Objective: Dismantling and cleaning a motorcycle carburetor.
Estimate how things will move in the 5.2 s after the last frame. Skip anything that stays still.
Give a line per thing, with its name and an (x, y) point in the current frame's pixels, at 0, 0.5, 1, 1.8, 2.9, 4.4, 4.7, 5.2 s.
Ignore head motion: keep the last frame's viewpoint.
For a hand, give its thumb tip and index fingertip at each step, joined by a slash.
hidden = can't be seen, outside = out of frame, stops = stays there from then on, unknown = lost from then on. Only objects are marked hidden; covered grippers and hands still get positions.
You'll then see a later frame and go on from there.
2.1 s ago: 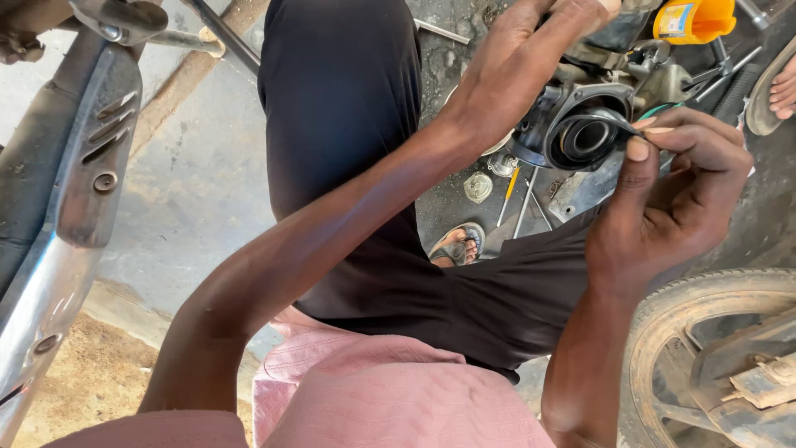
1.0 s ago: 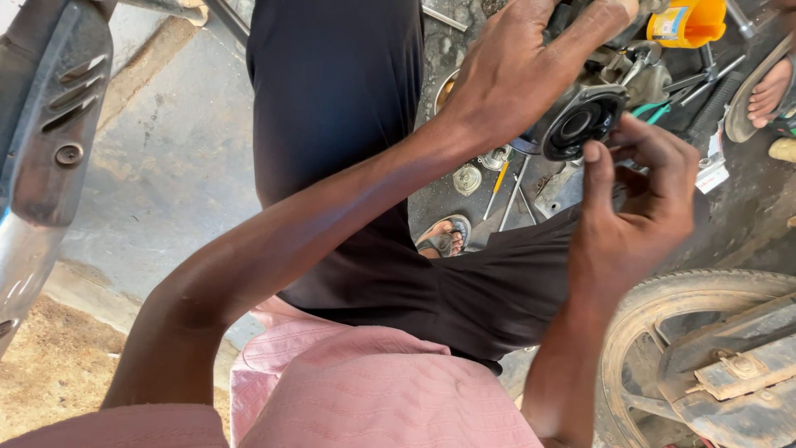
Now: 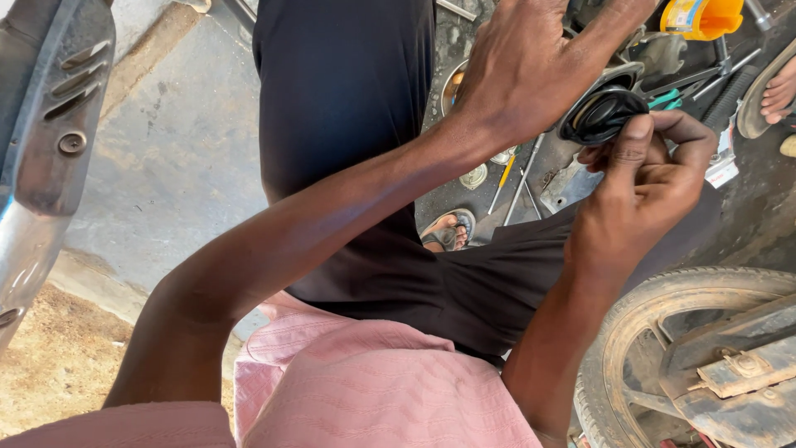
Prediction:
metal carburetor body: (603, 60) (600, 57) (587, 60) (574, 69) (527, 172) (383, 317) (403, 305) (415, 303)
metal slide piston with black rubber diaphragm: (603, 115) (600, 102) (592, 103) (621, 108) (735, 166) (533, 126) (546, 167) (511, 223)
left hand: (653, 4)/(607, 26) (620, 2)/(579, 38) outside/(579, 32) outside (545, 94)/(556, 83) (458, 279)/(439, 264) (471, 268)/(478, 203) (482, 249)/(505, 205)
right hand: (639, 116)/(648, 123) (603, 132)/(582, 143) (569, 142)/(591, 142) (635, 154)/(660, 147) (768, 204)/(748, 190) (520, 149)/(544, 140) (526, 191)/(558, 198) (497, 245)/(519, 243)

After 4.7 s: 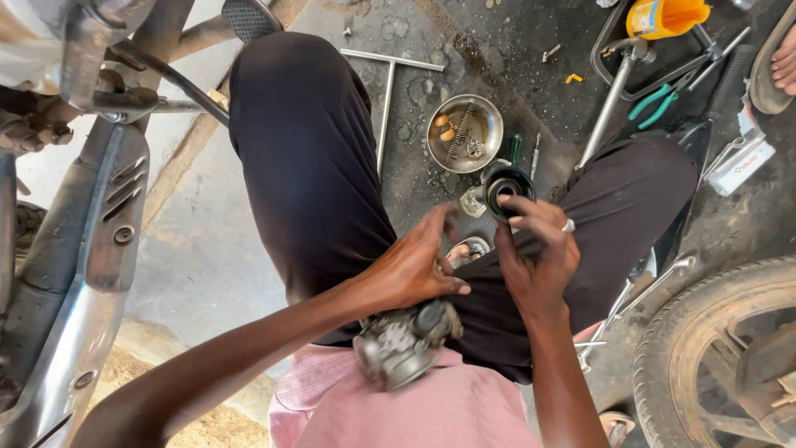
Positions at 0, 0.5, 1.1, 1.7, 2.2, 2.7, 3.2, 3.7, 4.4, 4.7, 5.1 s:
metal slide piston with black rubber diaphragm: (507, 193) (496, 248) (491, 255) (489, 255) (488, 255) (489, 254) (488, 256) (491, 264) (503, 281) stops
left hand: (466, 298)/(464, 233) (473, 278)/(487, 232) (484, 276)/(479, 244) (483, 276)/(461, 260) (482, 274)/(459, 262) (482, 275)/(459, 262) (476, 271)/(476, 246) (462, 273)/(489, 239) (476, 284)/(499, 254) stops
right hand: (497, 217)/(523, 220) (488, 271)/(505, 267) (513, 275)/(520, 271) (516, 262)/(517, 263) (511, 263)/(514, 260) (517, 262)/(519, 260) (493, 287)/(501, 279) (500, 302)/(526, 282) (530, 283)/(528, 275) (544, 281)/(533, 280) (547, 278)/(527, 282)

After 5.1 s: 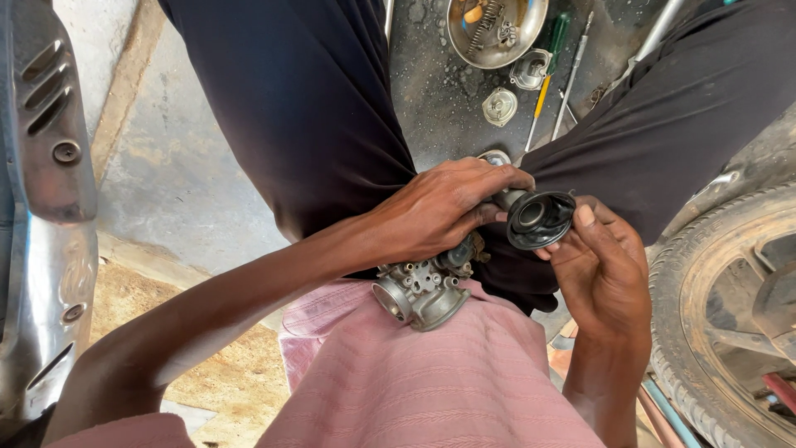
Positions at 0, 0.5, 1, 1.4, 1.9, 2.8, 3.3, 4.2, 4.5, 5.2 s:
right hand: (590, 208)/(563, 214) (589, 216)/(563, 219) (583, 222)/(565, 226) (586, 217)/(557, 222) (588, 219)/(552, 220) (594, 219)/(551, 222) (570, 235)/(558, 216) (576, 230)/(589, 226) (575, 232)/(583, 226) (580, 236)/(587, 214)

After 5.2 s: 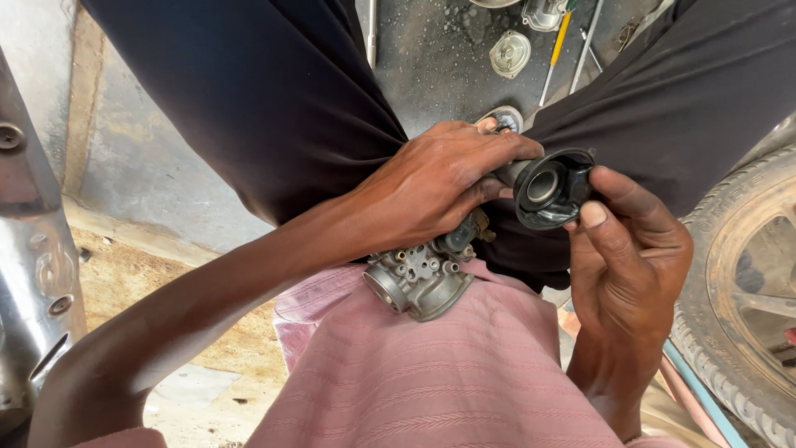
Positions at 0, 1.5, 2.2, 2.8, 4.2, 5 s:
metal carburetor body: (422, 275) (422, 275) (422, 275) (422, 275) (411, 270) (433, 211)
metal slide piston with black rubber diaphragm: (550, 188) (538, 172) (552, 168) (562, 178) (575, 165) outside
left hand: (505, 193)/(538, 154) (525, 222)/(511, 184) (528, 225)/(496, 203) (527, 213)/(494, 202) (484, 200)/(477, 221) (460, 187)/(457, 148)
right hand: (593, 211)/(601, 186) (542, 218)/(585, 179) (602, 194)/(600, 196) (616, 193)/(624, 180) (579, 175)/(583, 136) outside

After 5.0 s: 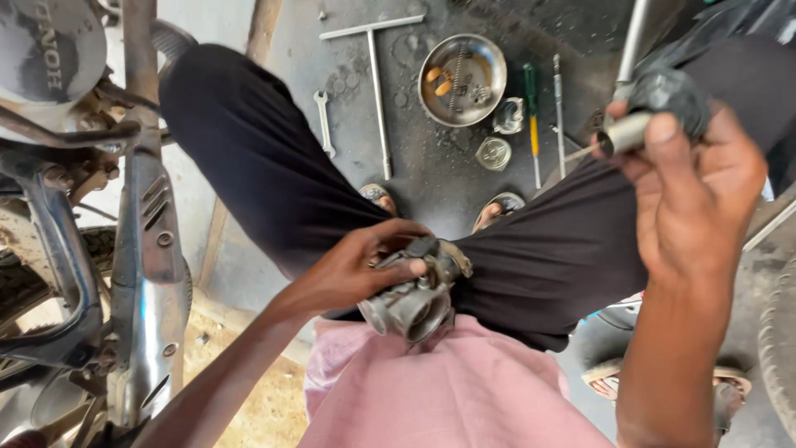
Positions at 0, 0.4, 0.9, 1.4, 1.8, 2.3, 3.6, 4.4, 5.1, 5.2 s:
metal carburetor body: (415, 292) (396, 185) (364, 98) outside hidden outside outside outside outside outside
metal slide piston with black rubber diaphragm: (652, 115) outside (503, 86) hidden hidden hidden hidden hidden hidden hidden
left hand: (426, 274)/(433, 241) (375, 127)/(380, 103) (277, 4)/(280, 15) outside unknown
right hand: (665, 121)/(654, 109) outside (489, 87)/(504, 70) (504, 43)/(491, 34) unknown

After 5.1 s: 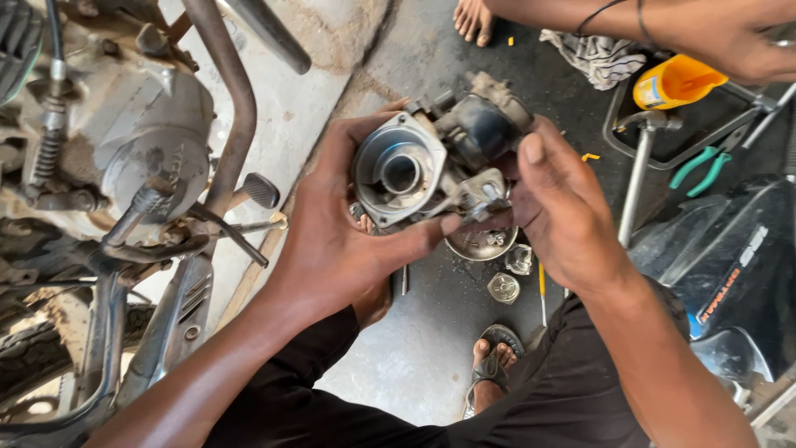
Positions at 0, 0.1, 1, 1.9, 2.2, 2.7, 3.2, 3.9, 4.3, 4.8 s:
metal carburetor body: (438, 159) (429, 151) (429, 180) (414, 184) (420, 183) (419, 184) (422, 184) (421, 182) (421, 181) (419, 173)
left hand: (450, 229)/(399, 113) (449, 226)/(395, 118) (427, 187)/(380, 132) (347, 110)/(375, 124) (376, 118)/(393, 162) (377, 125)/(394, 154) (378, 123)/(394, 160) (380, 124)/(397, 151) (380, 121)/(395, 152) (375, 116)/(386, 120)
right hand: (531, 144)/(484, 126) (513, 153)/(483, 129) (536, 152)/(504, 144) (534, 164)/(495, 139) (532, 160)/(497, 142) (526, 164)/(494, 147) (527, 162)/(491, 147) (530, 163)/(495, 146) (531, 162)/(495, 144) (550, 167)/(510, 139)

